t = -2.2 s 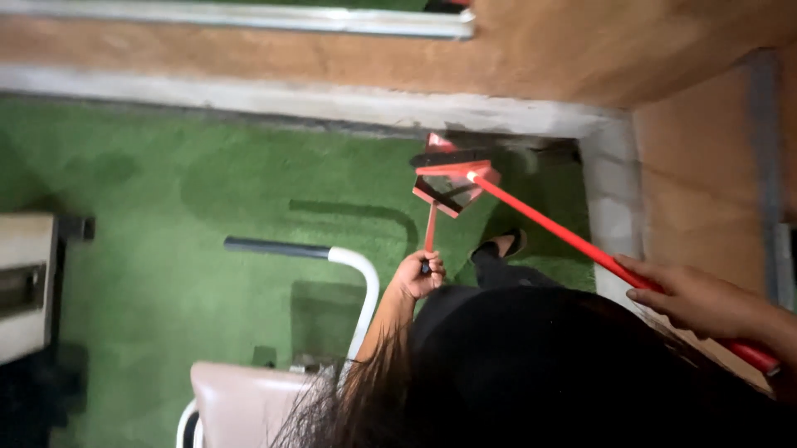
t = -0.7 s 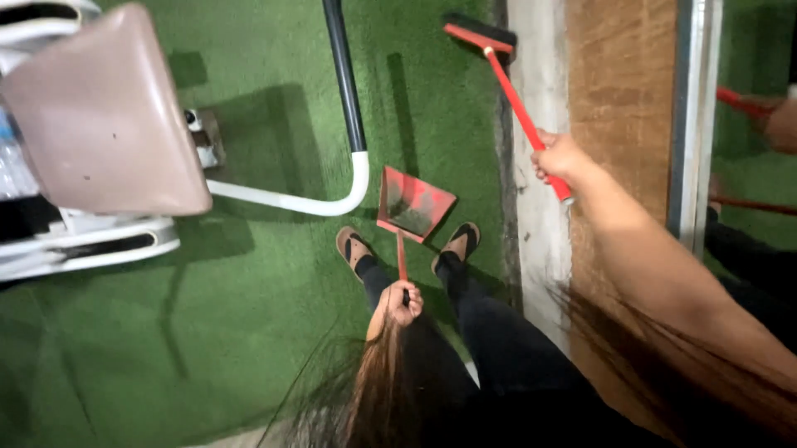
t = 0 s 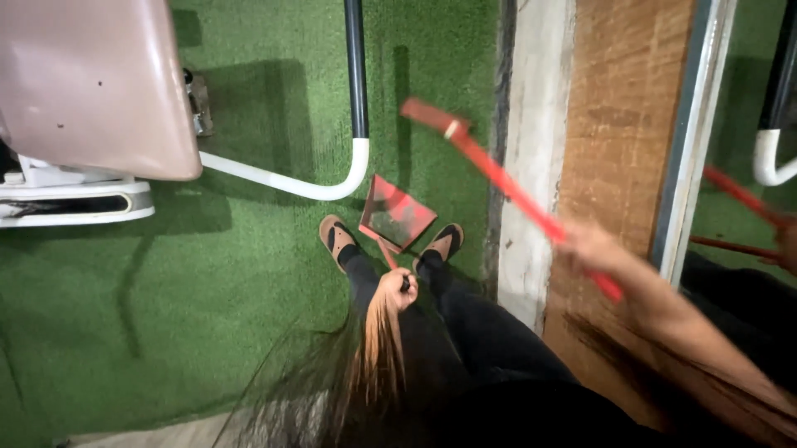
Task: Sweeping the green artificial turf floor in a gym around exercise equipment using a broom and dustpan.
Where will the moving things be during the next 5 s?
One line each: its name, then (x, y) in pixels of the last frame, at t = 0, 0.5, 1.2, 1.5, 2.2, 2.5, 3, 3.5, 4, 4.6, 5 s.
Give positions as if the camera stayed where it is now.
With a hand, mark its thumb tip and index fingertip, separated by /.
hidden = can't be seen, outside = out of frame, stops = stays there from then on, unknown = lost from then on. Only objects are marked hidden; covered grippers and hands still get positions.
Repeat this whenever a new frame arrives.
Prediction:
red broom with black bristles: (496, 173) (469, 230) (512, 181) (526, 75) outside outside outside outside outside outside outside
red long-handled dustpan: (394, 219) (396, 214) (444, 141) (451, 49) outside outside outside outside outside stops
left hand: (408, 271)/(409, 273) (416, 270)/(415, 274) (444, 217)/(439, 224) (447, 146)/(441, 154) outside outside outside outside outside outside outside
right hand: (553, 240)/(536, 225) (513, 295)/(500, 260) (575, 292)/(572, 246) (586, 202)/(589, 159) outside outside outside outside outside outside outside

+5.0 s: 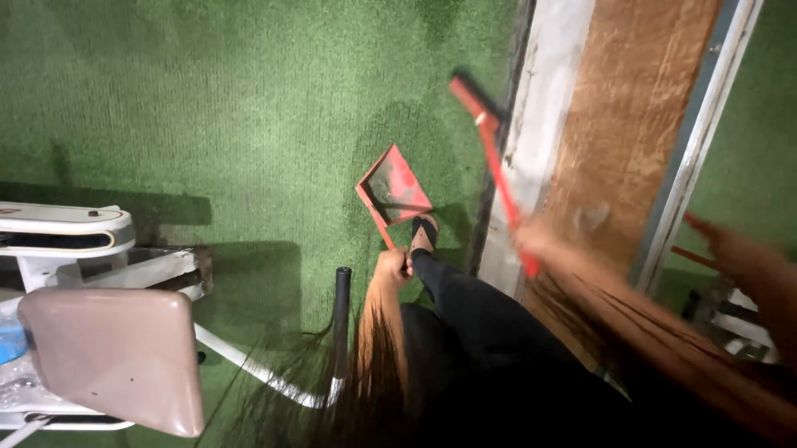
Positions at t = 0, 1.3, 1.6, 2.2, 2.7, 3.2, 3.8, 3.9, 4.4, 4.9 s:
red broom with black bristles: (494, 165) (431, 48) outside outside outside outside outside outside outside outside
red long-handled dustpan: (391, 192) outside outside outside outside outside outside outside outside outside
left hand: (406, 247)/(407, 253) (355, 93)/(359, 91) (355, 56)/(349, 58) outside outside outside outside outside stops
right hand: (513, 231)/(511, 233) (484, 135)/(484, 107) (519, 36)/(524, 3) outside outside outside outside outside outside outside

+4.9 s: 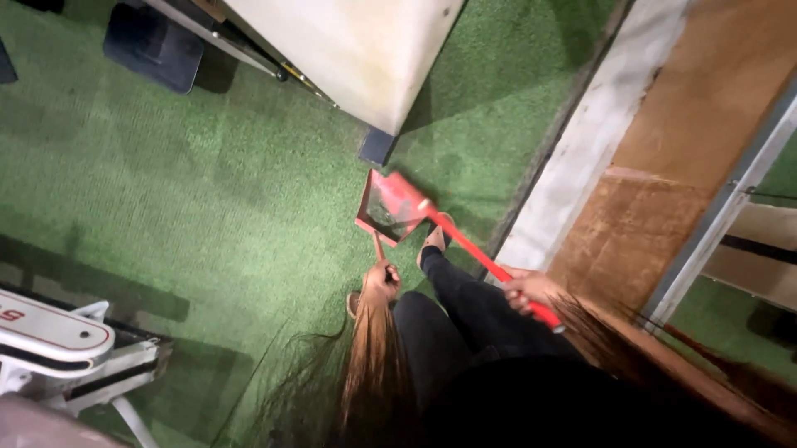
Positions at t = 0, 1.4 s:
red broom with black bristles: (461, 240) (401, 323)
red long-handled dustpan: (387, 212) (374, 235)
left hand: (389, 259)/(388, 263) (366, 272)/(367, 281)
right hand: (505, 287)/(494, 268) (427, 403)/(429, 373)

